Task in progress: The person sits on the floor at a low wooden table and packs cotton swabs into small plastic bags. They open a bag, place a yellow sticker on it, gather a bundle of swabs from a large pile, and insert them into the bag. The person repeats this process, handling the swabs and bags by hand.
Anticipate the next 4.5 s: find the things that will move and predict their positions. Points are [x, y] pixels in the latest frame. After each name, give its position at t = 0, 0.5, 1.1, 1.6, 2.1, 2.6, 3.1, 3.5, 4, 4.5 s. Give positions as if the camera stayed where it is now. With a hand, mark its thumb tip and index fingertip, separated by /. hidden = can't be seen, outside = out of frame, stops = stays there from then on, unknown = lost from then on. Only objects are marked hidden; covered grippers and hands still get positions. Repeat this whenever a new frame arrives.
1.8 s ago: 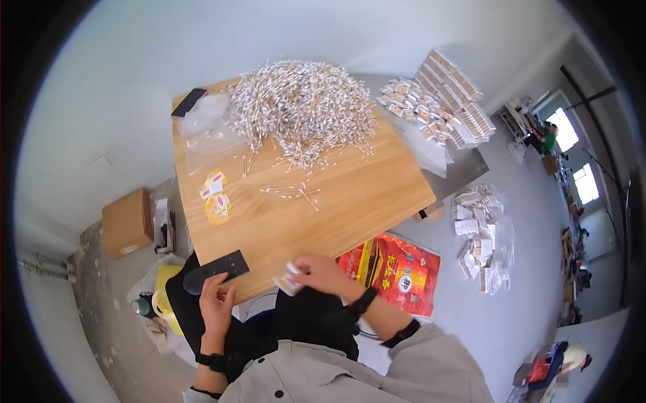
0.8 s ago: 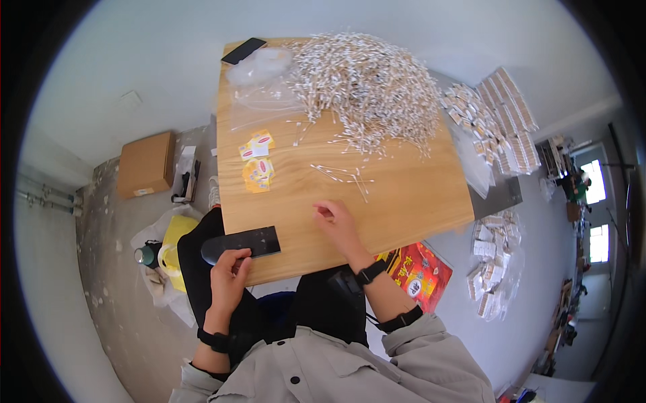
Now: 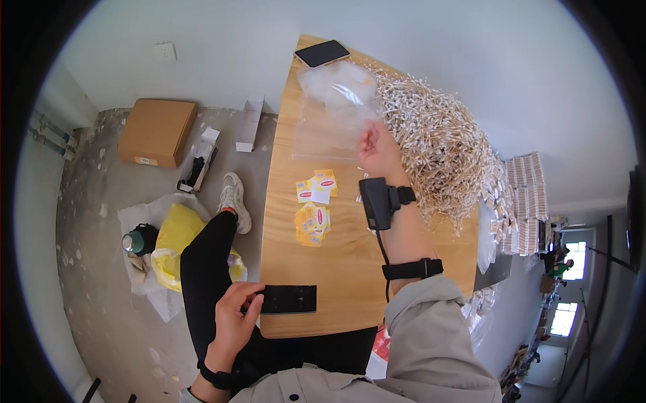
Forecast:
large clear plastic bag: [341, 99] [350, 88] [364, 103] [312, 281] [325, 292] [356, 305] [357, 313] [360, 314] [340, 314] [338, 312]
stack of small clear bags: [338, 84] [328, 81] [343, 89] [257, 242] [271, 255] [327, 281] [338, 293] [338, 294] [317, 294] [313, 293]
left hand: [258, 297]/[262, 288] [255, 299]/[258, 290] [252, 277]/[259, 266] [222, 253]/[257, 231] [274, 291]/[285, 264] [305, 338]/[295, 277] [293, 306]/[301, 288] [294, 306]/[297, 293] [270, 298]/[270, 299] [286, 300]/[275, 302]
right hand: [374, 120]/[364, 123] [414, 84]/[398, 75] [442, 106]/[412, 88] [373, 337]/[358, 343] [338, 324]/[324, 276] [343, 293]/[347, 261] [354, 311]/[346, 280] [345, 312]/[335, 285] [338, 306]/[325, 282] [327, 304]/[314, 275]

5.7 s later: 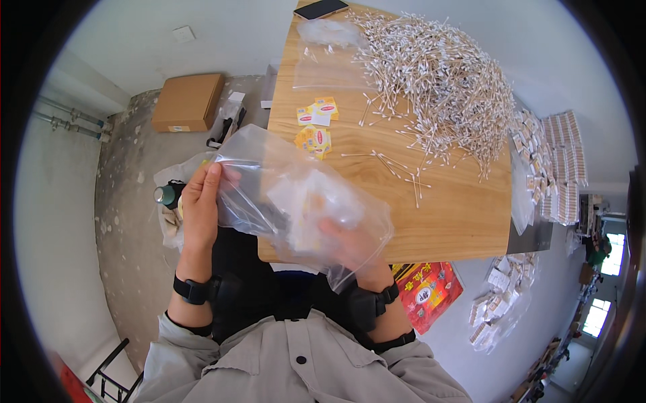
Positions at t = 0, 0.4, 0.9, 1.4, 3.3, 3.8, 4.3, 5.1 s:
large clear plastic bag: [298, 201] [307, 193] [318, 210] [327, 214] [315, 134] [318, 84] [328, 49] [336, 52]
stack of small clear bags: [318, 210] [330, 211] [329, 217] [330, 214] [328, 174] [321, 198] [339, 202] [350, 197]
left hand: [217, 166]/[232, 171] [246, 191]/[269, 160] [275, 206]/[290, 192] [290, 205]/[303, 190] [276, 141]/[290, 128] [267, 51]/[279, 48] [294, 22]/[288, 31] [318, 107]/[327, 72]
right hand: [321, 222]/[320, 197] [326, 222]/[330, 195] [329, 218]/[327, 194] [331, 219]/[332, 201] [336, 187]/[333, 171] [328, 200]/[321, 186] [344, 204]/[339, 192] [351, 203]/[353, 186]

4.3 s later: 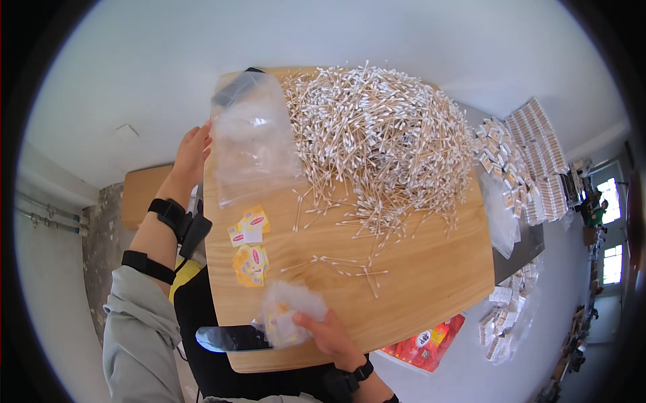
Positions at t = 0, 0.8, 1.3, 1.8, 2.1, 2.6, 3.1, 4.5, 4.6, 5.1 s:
stack of small clear bags: [292, 313] [301, 307] [298, 305] [310, 302] [310, 285] [260, 205] [253, 205] [260, 201] [260, 201] [254, 203]
pile of yellow labels: [249, 246] [249, 246] [249, 246] [259, 252] [266, 283] [257, 288] stops
left hand: [208, 121]/[210, 127] [252, 215]/[248, 179] [229, 168]/[234, 139] [265, 255]/[268, 223] [269, 297]/[274, 268] [242, 288]/[235, 262] [226, 236]/[206, 206] [261, 239]/[246, 194] [260, 239]/[245, 193] [254, 250]/[229, 202]
right hand: [297, 316]/[292, 300] [303, 313]/[305, 290] [300, 312]/[302, 289] [312, 307]/[314, 285] [314, 290]/[315, 269] [273, 206]/[279, 193] [291, 234]/[316, 214] [313, 177]/[317, 175] [321, 172]/[325, 170] [319, 168]/[324, 167]

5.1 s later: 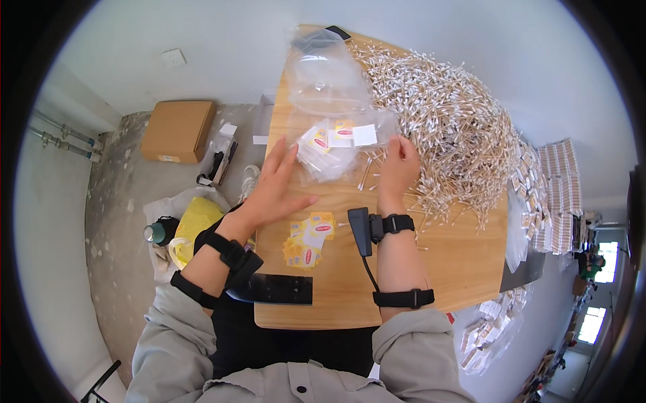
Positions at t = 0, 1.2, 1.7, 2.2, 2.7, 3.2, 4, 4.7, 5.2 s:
small clear bag with yellow label: [361, 131] [379, 144] stops
small clear bag: [371, 129] [363, 215] [296, 276] [287, 312] [294, 304] [289, 306] [298, 298] [283, 307] [276, 311]
single yellow label: hidden [364, 217] [296, 279] [287, 311] [302, 298] [293, 301] [294, 293] [287, 304] [281, 306]
left hand: [309, 200]/[296, 145] [286, 241]/[298, 221] [279, 272]/[287, 270] [295, 326]/[277, 279] [297, 313]/[295, 304] [288, 307]/[285, 312] [287, 297]/[289, 291] [287, 324]/[265, 278] [285, 322]/[281, 290]
right hand: [391, 137]/[393, 137] [348, 203]/[352, 198] [316, 278]/[315, 271] [297, 308]/[297, 305] [298, 314]/[304, 312] [305, 307]/[308, 304] [313, 298]/[308, 292] [298, 300]/[297, 299] [287, 304]/[287, 299]

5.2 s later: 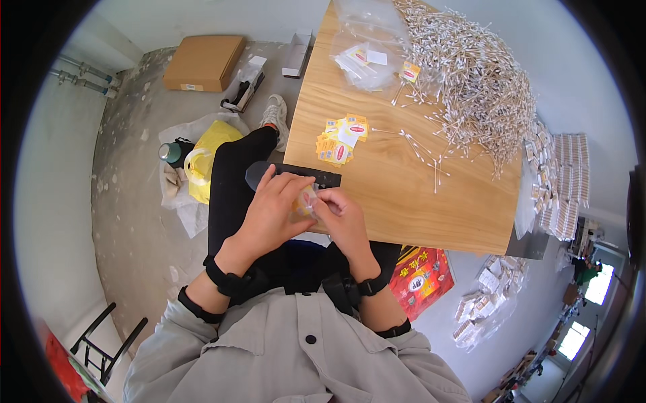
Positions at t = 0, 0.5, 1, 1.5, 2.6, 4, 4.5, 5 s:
small clear bag: [303, 201] [266, 185] [235, 180] [261, 180] [273, 179] stops
single yellow label: [307, 201] [323, 193] [337, 187] [336, 189] [350, 127] hidden hidden hidden
small bunch of cotton swabs: [424, 154] [424, 154] [424, 154] [424, 154] [424, 154] [394, 183] stops
left hand: [308, 220]/[312, 179] [271, 201]/[268, 161] [239, 197]/[242, 159] [260, 197]/[271, 157] [338, 219]/[354, 182] [387, 208]/[394, 173] [391, 208]/[399, 173] [385, 207]/[397, 177]
right hand: [313, 201]/[313, 198] [331, 198]/[329, 198] [345, 192]/[342, 191] [344, 193]/[341, 192] [382, 161]/[386, 158] [407, 172]/[411, 167] [411, 171]/[415, 169] [404, 151]/[407, 151]

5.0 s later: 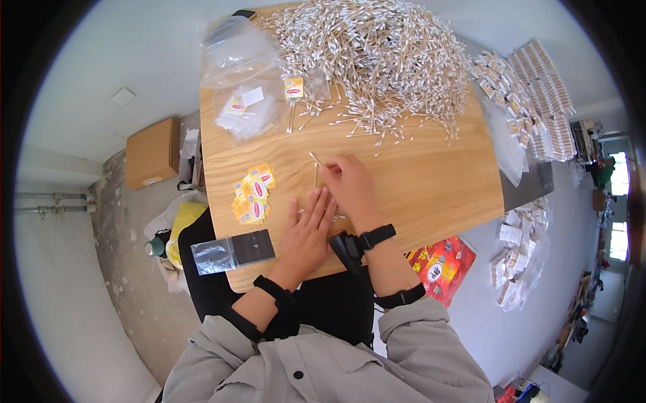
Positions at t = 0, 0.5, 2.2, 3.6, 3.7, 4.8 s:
right hand: [326, 171]/[330, 168] [329, 169]/[331, 163] [354, 157]/[351, 149] [329, 181]/[333, 178] [330, 181]/[334, 178] [346, 171]/[350, 167]

